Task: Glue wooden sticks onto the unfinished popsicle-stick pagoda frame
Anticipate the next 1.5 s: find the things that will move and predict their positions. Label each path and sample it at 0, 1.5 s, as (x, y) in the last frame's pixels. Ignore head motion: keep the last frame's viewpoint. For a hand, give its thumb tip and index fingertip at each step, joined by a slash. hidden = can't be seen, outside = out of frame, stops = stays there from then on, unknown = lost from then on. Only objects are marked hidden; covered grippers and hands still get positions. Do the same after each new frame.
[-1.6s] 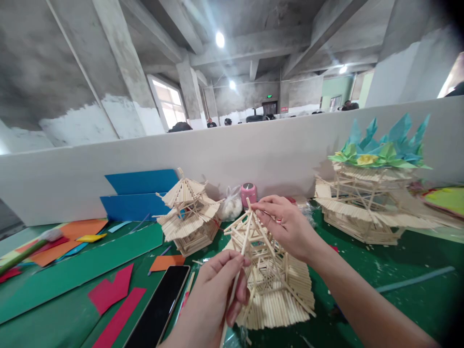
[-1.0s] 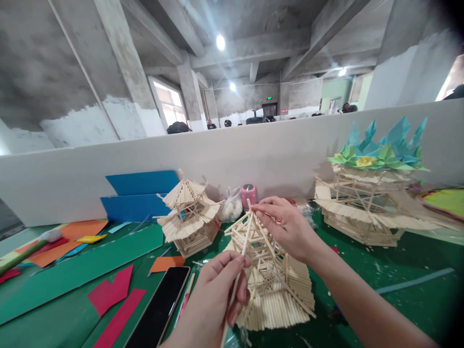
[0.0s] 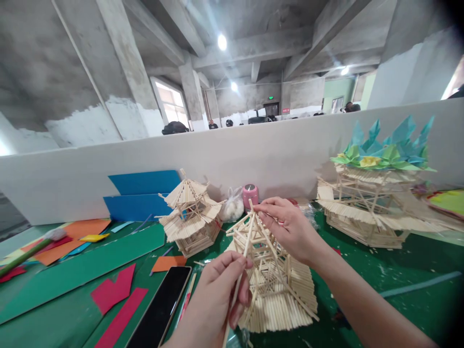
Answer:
long thin wooden stick: (241, 272) (212, 228)
left hand: (248, 254)/(253, 269) (214, 231)/(220, 237)
right hand: (262, 215)/(251, 210) (239, 230)/(239, 231)

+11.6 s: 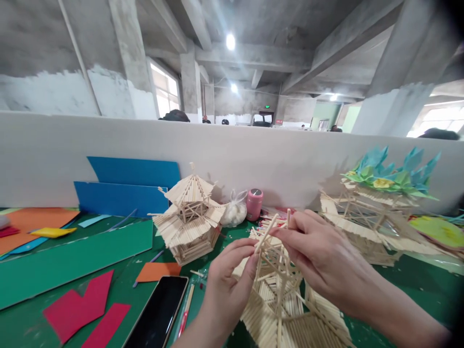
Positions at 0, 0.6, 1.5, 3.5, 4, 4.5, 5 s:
long thin wooden stick: (259, 246) (260, 245) (251, 259) outside (288, 312) (288, 300) (287, 301)
left hand: (256, 258)/(264, 254) (257, 258)/(267, 256) (250, 275)/(258, 276) (312, 343)/outside (292, 277)/(297, 300) (294, 279)/(299, 301) (294, 274)/(296, 294)
right hand: (285, 244)/(279, 251) (282, 244)/(276, 254) (348, 252)/(332, 234) (396, 329)/(380, 311) (337, 251)/(324, 229) (318, 236)/(299, 221) (315, 237)/(296, 222)

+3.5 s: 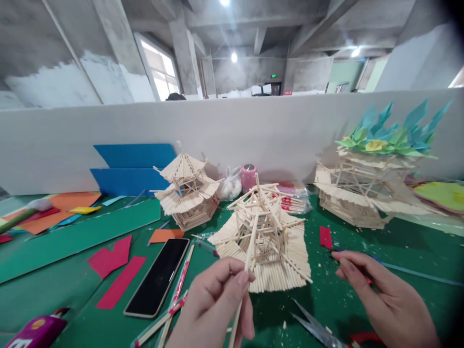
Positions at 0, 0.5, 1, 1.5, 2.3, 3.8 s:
long thin wooden stick: (245, 276) (239, 251) (241, 244) (240, 245) (240, 248) (244, 246)
left hand: (251, 269)/(253, 290) (246, 228)/(249, 244) (249, 230)/(250, 244) (250, 226)/(250, 240) (251, 226)/(251, 241) (251, 227)/(253, 245)
right hand: (342, 267)/(335, 256) (290, 207)/(281, 189) (277, 196)/(264, 185) (276, 197)/(261, 186) stops

